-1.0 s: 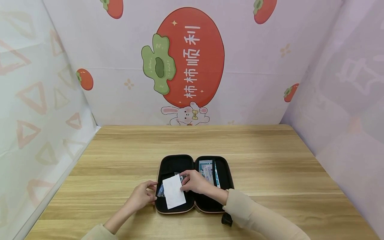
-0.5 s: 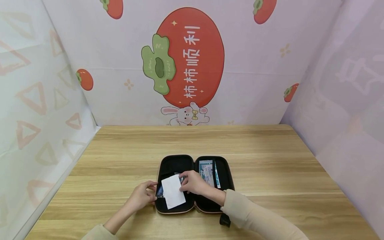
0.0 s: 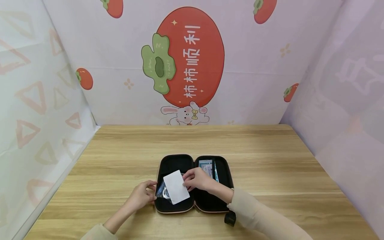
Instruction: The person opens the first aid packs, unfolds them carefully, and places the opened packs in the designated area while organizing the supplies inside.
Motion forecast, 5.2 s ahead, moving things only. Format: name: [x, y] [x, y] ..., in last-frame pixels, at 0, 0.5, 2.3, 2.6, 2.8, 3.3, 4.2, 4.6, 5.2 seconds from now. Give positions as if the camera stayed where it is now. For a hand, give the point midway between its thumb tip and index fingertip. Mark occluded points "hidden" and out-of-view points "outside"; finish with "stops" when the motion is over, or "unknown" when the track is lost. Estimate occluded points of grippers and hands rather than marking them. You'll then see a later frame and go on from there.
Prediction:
white printed sachet: [176, 187] [180, 181] [207, 173] [213, 174] [217, 174] [225, 179] [225, 185] [222, 187] [216, 189]
right hand: [182, 184] [187, 179] [213, 173] [219, 173] [223, 175] [231, 179] [229, 185] [227, 187] [222, 189]

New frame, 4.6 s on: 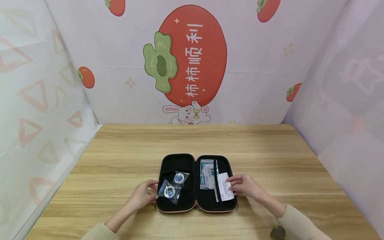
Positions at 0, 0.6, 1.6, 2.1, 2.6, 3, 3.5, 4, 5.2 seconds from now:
white printed sachet: [224, 187] [218, 189] [212, 188] stops
right hand: [229, 187] [224, 188] [219, 188] [219, 188] [221, 187] [226, 183] [231, 179] [232, 178] [234, 182]

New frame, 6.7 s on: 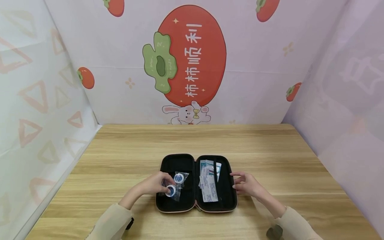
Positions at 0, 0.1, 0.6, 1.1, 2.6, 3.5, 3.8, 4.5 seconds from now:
tape roll in clear wrapper: [170, 191] [170, 190] [174, 181] [175, 182] [174, 194] [174, 200] stops
left hand: [171, 191] [172, 189] [174, 180] [174, 182] [173, 191] [171, 193] [172, 192] [176, 178]

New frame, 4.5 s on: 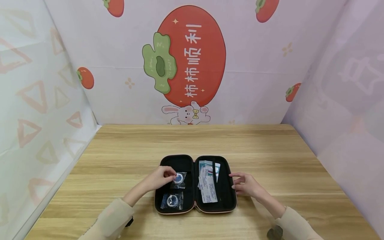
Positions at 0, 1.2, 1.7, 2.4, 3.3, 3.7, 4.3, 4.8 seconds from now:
left hand: [175, 179] [183, 180] [182, 180] [179, 181] [178, 177] [178, 176] [176, 174] [175, 173]

